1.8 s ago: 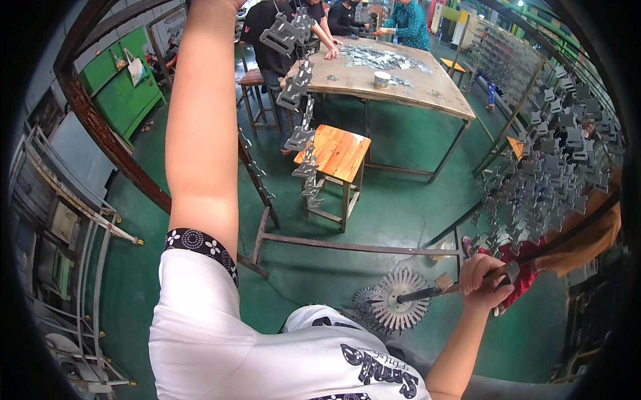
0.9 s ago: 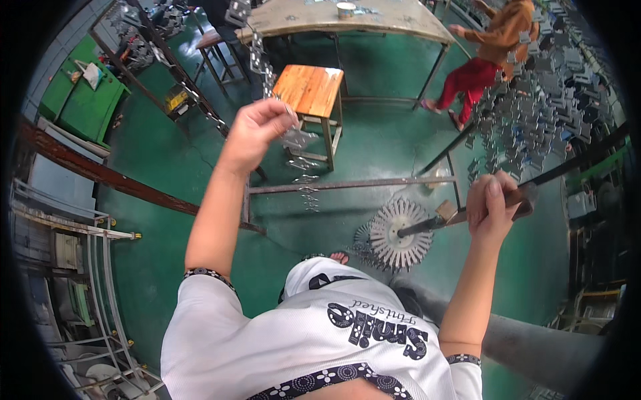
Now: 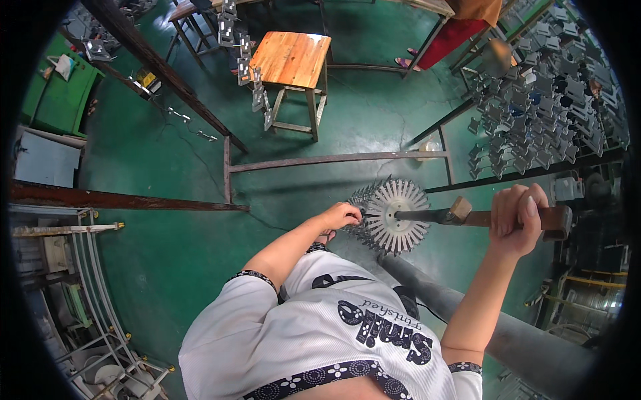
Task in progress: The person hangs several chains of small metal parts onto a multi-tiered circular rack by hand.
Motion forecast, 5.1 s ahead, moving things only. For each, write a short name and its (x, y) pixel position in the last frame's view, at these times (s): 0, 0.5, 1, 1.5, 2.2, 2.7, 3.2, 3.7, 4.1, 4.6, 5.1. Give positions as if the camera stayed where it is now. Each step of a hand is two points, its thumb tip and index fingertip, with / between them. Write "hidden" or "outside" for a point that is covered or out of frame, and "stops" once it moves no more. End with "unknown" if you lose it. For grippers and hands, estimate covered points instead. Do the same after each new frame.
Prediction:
multi-tiered circular rack with handle: (398, 215) (391, 214) (406, 232) (408, 241) (408, 237) (417, 230) (412, 220) (411, 220) (410, 224) (408, 235) (412, 244)
chain of small metal parts: (244, 62) (244, 62) (244, 62) outside (272, 120) (333, 201) (355, 219) (357, 220) (357, 220) hidden hidden
chain of small metal parts: (251, 68) (251, 68) (251, 68) (251, 68) (251, 68) (251, 68) (251, 68) (251, 68) (251, 68) (251, 68) outside
right hand: (531, 201)/(522, 217) (526, 197)/(518, 212) (521, 196)/(515, 210) (520, 200)/(514, 211) (521, 197)/(518, 208) (530, 203)/(522, 219) (534, 208)/(523, 222) (534, 208)/(522, 222) (528, 209)/(519, 224) (512, 205)/(508, 217) (515, 206)/(510, 217)

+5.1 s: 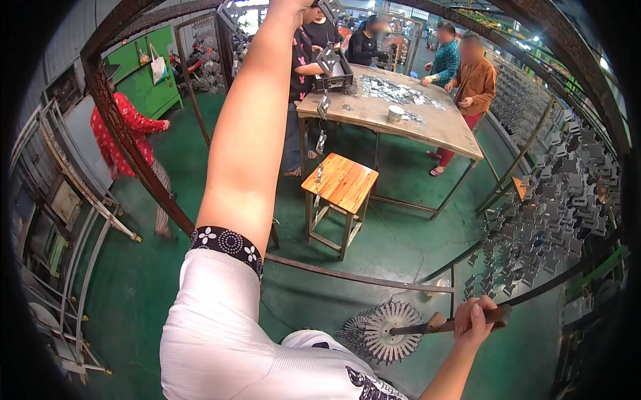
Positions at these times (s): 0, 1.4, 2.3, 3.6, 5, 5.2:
multi-tiered circular rack with handle: (393, 331) (396, 317) (385, 308) (390, 329) (384, 317) (379, 317)
chain of small metal parts: (324, 108) (350, 306) (358, 330) hidden hidden hidden
chain of small metal parts: (226, 70) (226, 70) (226, 70) (240, 151) (357, 333) (362, 333)
left hand: outside (355, 294)/(358, 294) (356, 326)/(360, 323) (206, 11)/(212, 6) (361, 321)/(364, 320) (363, 324)/(367, 322)
right hand: (476, 307)/(476, 318) (488, 306)/(485, 316) (480, 307)/(479, 313) (485, 305)/(481, 314) (489, 315)/(486, 321) (492, 314)/(488, 321)

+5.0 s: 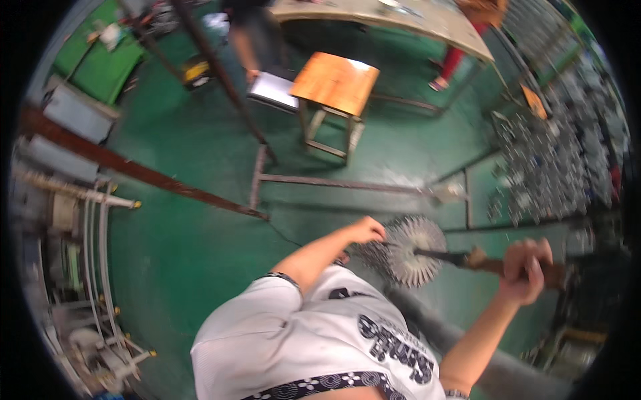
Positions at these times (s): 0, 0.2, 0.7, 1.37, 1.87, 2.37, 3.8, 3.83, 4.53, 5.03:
multi-tiered circular rack with handle: (416, 251) (409, 251) (422, 246) (413, 250) (406, 262) (409, 268) (426, 276) (427, 275) (427, 283) (422, 280)
left hand: (380, 239)/(383, 237) (382, 242)/(385, 239) (377, 240)/(380, 237) (381, 246)/(386, 243) (277, 136)/(271, 129) (283, 192)/(280, 190) (230, 82)/(227, 54) (242, 72)/(247, 39) (514, 231)/(564, 212) unknown
right hand: (536, 262)/(530, 265) (540, 262)/(532, 266) (537, 259)/(531, 263) (535, 257)/(528, 259) (536, 250)/(529, 256) (537, 243)/(529, 248) (538, 256)/(530, 260) (538, 256)/(530, 260) (536, 275)/(528, 276) (531, 263)/(523, 266)

